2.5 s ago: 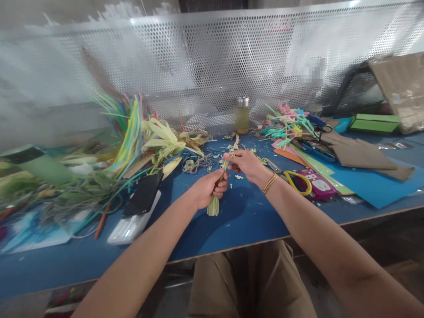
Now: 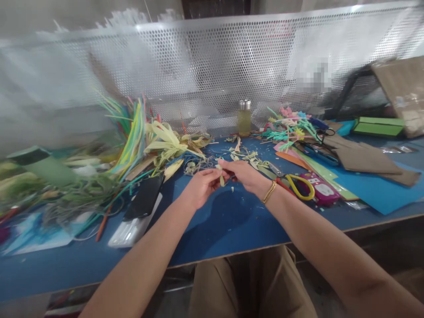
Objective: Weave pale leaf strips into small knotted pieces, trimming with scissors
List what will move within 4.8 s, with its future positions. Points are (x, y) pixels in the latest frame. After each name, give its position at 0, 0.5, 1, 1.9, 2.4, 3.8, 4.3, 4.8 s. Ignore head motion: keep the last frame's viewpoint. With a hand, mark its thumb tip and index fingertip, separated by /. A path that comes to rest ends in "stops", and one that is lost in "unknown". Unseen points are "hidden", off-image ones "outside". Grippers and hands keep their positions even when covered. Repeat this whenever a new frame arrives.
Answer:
pale green folded leaf strip: (221, 173) (222, 172) (230, 169) (226, 164) (204, 159) (178, 155) (192, 161) (201, 159)
left hand: (225, 172)/(225, 174) (226, 174)/(227, 176) (230, 178)/(230, 182) (228, 172)/(226, 175) (201, 158)/(200, 160) (174, 154)/(174, 152) (191, 156)/(190, 155) (197, 153)/(196, 152)
right hand: (220, 161)/(223, 175) (217, 170)/(221, 174) (225, 159)/(234, 168) (222, 163)/(227, 172) (231, 153)/(231, 162) (239, 159)/(238, 159) (223, 152)/(222, 154) (231, 142)/(229, 144)

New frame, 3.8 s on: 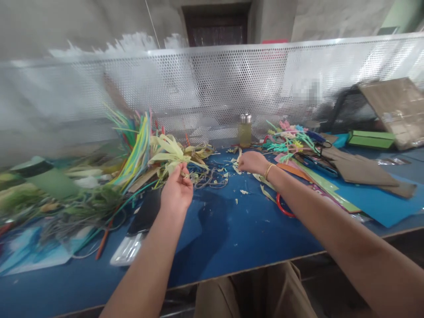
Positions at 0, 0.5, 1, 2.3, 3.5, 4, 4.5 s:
pale green folded leaf strip: (185, 168) (198, 174) (207, 172) (237, 180) (215, 173) stops
scissors with red and yellow handles: (284, 198) (284, 198) (284, 198) (284, 198) (297, 201) (296, 197) (302, 217)
left hand: (181, 167)/(181, 165) (197, 169)/(196, 168) (203, 167)/(203, 165) (243, 187)/(241, 189) (221, 176)/(218, 179) (218, 177)/(216, 179) (216, 176)/(214, 178)
right hand: (241, 171)/(241, 171) (226, 164)/(224, 165) (235, 155)/(233, 157) (272, 185)/(273, 187) (287, 193)/(294, 188) (293, 197)/(290, 188) (288, 211)/(276, 206)

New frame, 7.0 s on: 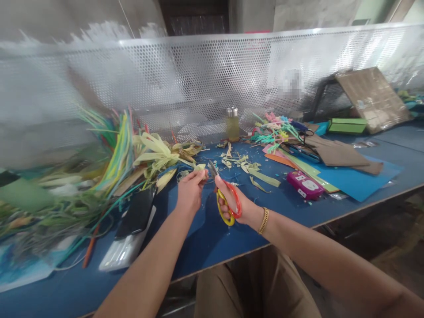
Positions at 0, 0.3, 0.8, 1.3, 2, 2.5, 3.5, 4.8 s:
pale green folded leaf strip: (200, 170) (199, 168) (193, 168) (184, 165) (164, 147) (226, 171) (232, 174) (220, 165)
scissors with red and yellow handles: (224, 193) (227, 193) (266, 175) (276, 165) stops
left hand: (208, 171)/(205, 173) (207, 170)/(204, 172) (200, 168)/(197, 172) (189, 164)/(188, 164) (167, 140)/(167, 143) (226, 169)/(225, 171) (233, 176)/(232, 178) (228, 171)/(229, 172)
right hand: (216, 176)/(216, 192) (221, 175)/(219, 189) (267, 171)/(272, 166) (232, 175)/(231, 176) (235, 169)/(230, 168) (232, 168)/(230, 171) (232, 155)/(232, 158) (227, 177)/(224, 177)

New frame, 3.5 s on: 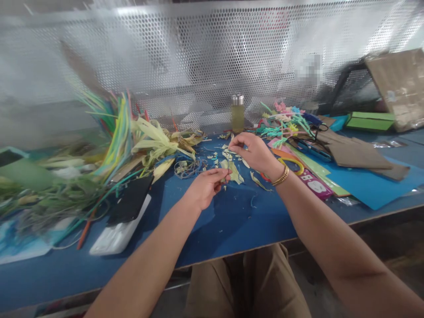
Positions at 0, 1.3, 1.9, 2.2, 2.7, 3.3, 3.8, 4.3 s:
pale green folded leaf strip: (229, 169) (217, 159) (220, 164) (223, 165) (227, 169) (217, 159) (219, 161) (223, 170)
left hand: (230, 171)/(230, 173) (224, 166)/(225, 167) (221, 163)/(221, 168) (224, 170)/(226, 175) (230, 173)/(230, 180) (222, 165)/(224, 166) (224, 165)/(224, 165) (224, 170)/(226, 174)
right hand: (231, 147)/(231, 151) (223, 171)/(219, 171) (229, 172)/(230, 174) (228, 164)/(229, 167) (229, 152)/(215, 155) (224, 169)/(225, 169) (224, 170)/(225, 171) (228, 166)/(228, 168)

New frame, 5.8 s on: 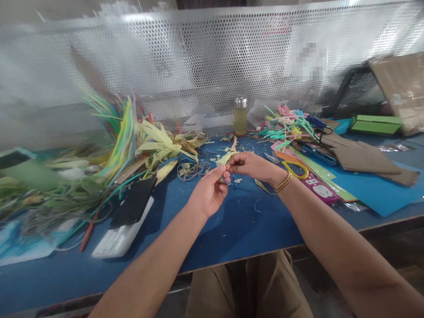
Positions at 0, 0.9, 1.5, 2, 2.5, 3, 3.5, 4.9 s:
pale green folded leaf strip: (224, 161) (228, 171) (221, 160) (225, 165) (223, 170) (224, 167) (229, 171) (219, 169)
left hand: (227, 167)/(227, 168) (231, 171)/(228, 177) (225, 168)/(226, 168) (226, 168)/(227, 166) (225, 169)/(225, 173) (227, 170)/(226, 170) (227, 168)/(226, 173) (224, 166)/(220, 171)
right hand: (227, 171)/(229, 172) (228, 162)/(223, 164) (224, 171)/(228, 173) (228, 169)/(229, 171) (229, 169)/(230, 171) (230, 170)/(231, 172) (231, 166)/(231, 175) (225, 170)/(228, 170)

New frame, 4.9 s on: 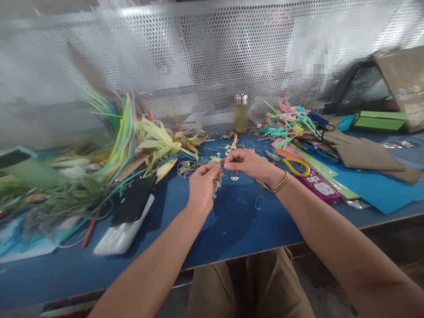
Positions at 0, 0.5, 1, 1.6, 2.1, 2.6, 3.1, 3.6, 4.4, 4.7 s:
pale green folded leaf strip: (219, 167) (224, 166) (227, 167) (223, 173) (225, 171) (231, 168) (227, 172) (227, 172) (225, 173) (228, 168)
left hand: (224, 163)/(220, 169) (224, 165)/(226, 168) (229, 176)/(234, 173) (221, 162)/(220, 165) (225, 169)/(225, 168) (230, 171)/(228, 171) (228, 169)/(224, 169) (231, 172)/(225, 171) (227, 172)/(217, 173) (228, 171)/(220, 169)
right hand: (224, 168)/(228, 168) (225, 161)/(228, 163) (228, 159)/(229, 162) (224, 168)/(227, 171) (232, 169)/(230, 171) (231, 159)/(225, 162) (232, 168)/(226, 167) (231, 167)/(227, 168) (231, 171)/(230, 172) (231, 171)/(224, 165)

